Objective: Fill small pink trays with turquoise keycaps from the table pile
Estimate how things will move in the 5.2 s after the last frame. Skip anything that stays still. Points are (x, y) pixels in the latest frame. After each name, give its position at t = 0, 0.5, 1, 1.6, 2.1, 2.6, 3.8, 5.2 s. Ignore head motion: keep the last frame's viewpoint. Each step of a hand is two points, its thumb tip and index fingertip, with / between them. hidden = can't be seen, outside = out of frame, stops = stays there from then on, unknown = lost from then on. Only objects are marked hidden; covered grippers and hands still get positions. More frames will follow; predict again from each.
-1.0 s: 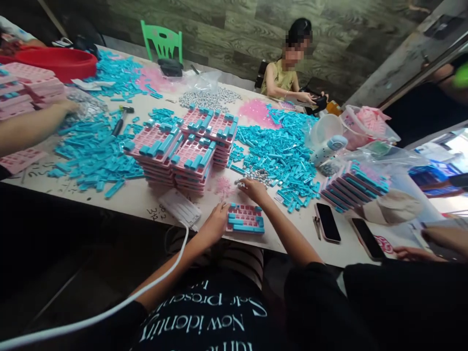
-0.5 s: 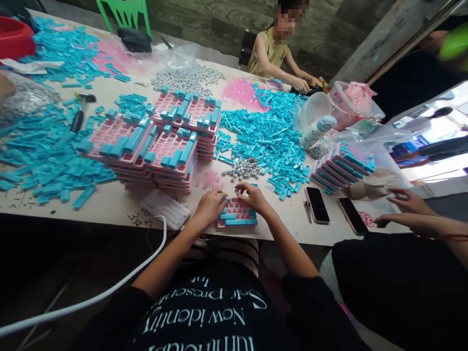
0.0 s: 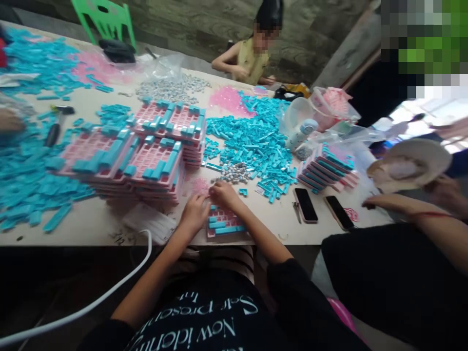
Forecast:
left hand: (208, 202)/(210, 196) (221, 196)/(221, 197) (212, 200)/(215, 199) (218, 205)/(217, 206) (218, 206)/(216, 207) (218, 206)/(217, 206) (225, 195)/(224, 197) (224, 202)/(225, 187)
right hand: (211, 194)/(209, 193) (221, 197)/(219, 193) (220, 206)/(219, 202) (218, 208)/(217, 207) (218, 210)/(216, 208) (217, 209)/(217, 209) (225, 199)/(223, 195) (226, 206)/(221, 200)

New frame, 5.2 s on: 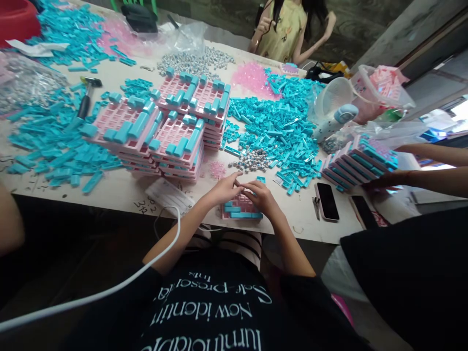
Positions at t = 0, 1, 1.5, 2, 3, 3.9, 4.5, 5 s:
left hand: (243, 187)/(244, 173) (241, 193)/(236, 193) (240, 192)/(237, 191) (238, 186)/(235, 190) (250, 203)/(239, 196) (222, 182)/(226, 180) (219, 182)/(221, 182) (221, 177)/(226, 178)
right hand: (244, 191)/(239, 185) (239, 194)/(239, 193) (240, 195)/(241, 194) (243, 189)/(240, 186) (247, 196)/(244, 193) (238, 193)/(237, 191) (237, 175)/(235, 168) (241, 179)/(238, 175)

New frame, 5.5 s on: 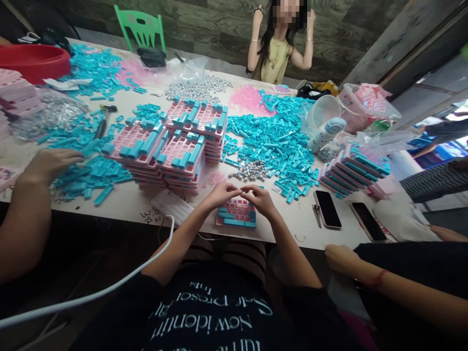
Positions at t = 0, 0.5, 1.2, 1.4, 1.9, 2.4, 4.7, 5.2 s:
left hand: (243, 192)/(241, 196) (237, 195)/(241, 194) (235, 193)/(239, 191) (235, 193)/(239, 191) (245, 195)/(243, 187) (245, 199)/(237, 204) (245, 202)/(238, 201) (244, 202)/(238, 201)
right hand: (242, 194)/(241, 190) (242, 201)/(242, 200) (242, 203)/(241, 204) (242, 202)/(241, 205) (243, 198)/(243, 196) (245, 204)/(243, 202) (241, 205)/(241, 202) (241, 205)/(242, 203)

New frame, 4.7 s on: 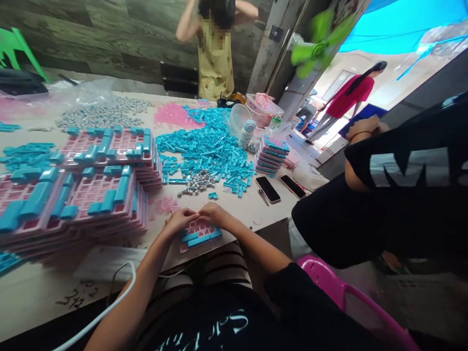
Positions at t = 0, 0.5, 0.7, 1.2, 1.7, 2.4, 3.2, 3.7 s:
right hand: (199, 220)/(198, 218) (200, 219)/(200, 218) (200, 220)/(200, 218) (200, 219)/(200, 217) (194, 194)/(192, 193) (196, 202)/(194, 199) (204, 216)/(201, 215) (203, 211)/(199, 206)

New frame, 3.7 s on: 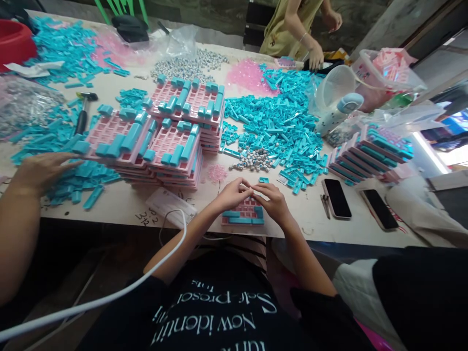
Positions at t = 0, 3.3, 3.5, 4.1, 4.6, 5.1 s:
small pink keyboard tray with turquoise keycaps: (244, 212) (242, 211) (252, 205) (246, 204) stops
left hand: (253, 191)/(250, 187) (227, 226)/(237, 215) (239, 220)/(246, 209) (233, 212)/(234, 196) (231, 193)/(233, 190) (233, 200)/(236, 199)

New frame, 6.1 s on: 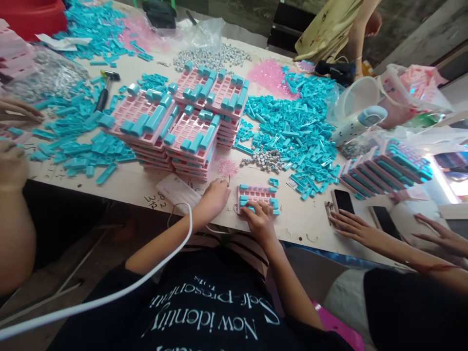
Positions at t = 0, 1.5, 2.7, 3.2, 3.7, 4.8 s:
left hand: (228, 188)/(230, 189) (241, 213)/(242, 207) (237, 217)/(241, 214) (239, 218)/(248, 211) (229, 226)/(234, 216) (238, 181)/(244, 180)
right hand: (245, 210)/(241, 209) (246, 212)/(243, 207) (240, 218)/(242, 219) (253, 181)/(249, 181) (242, 165)/(240, 158) (244, 188)/(240, 180)

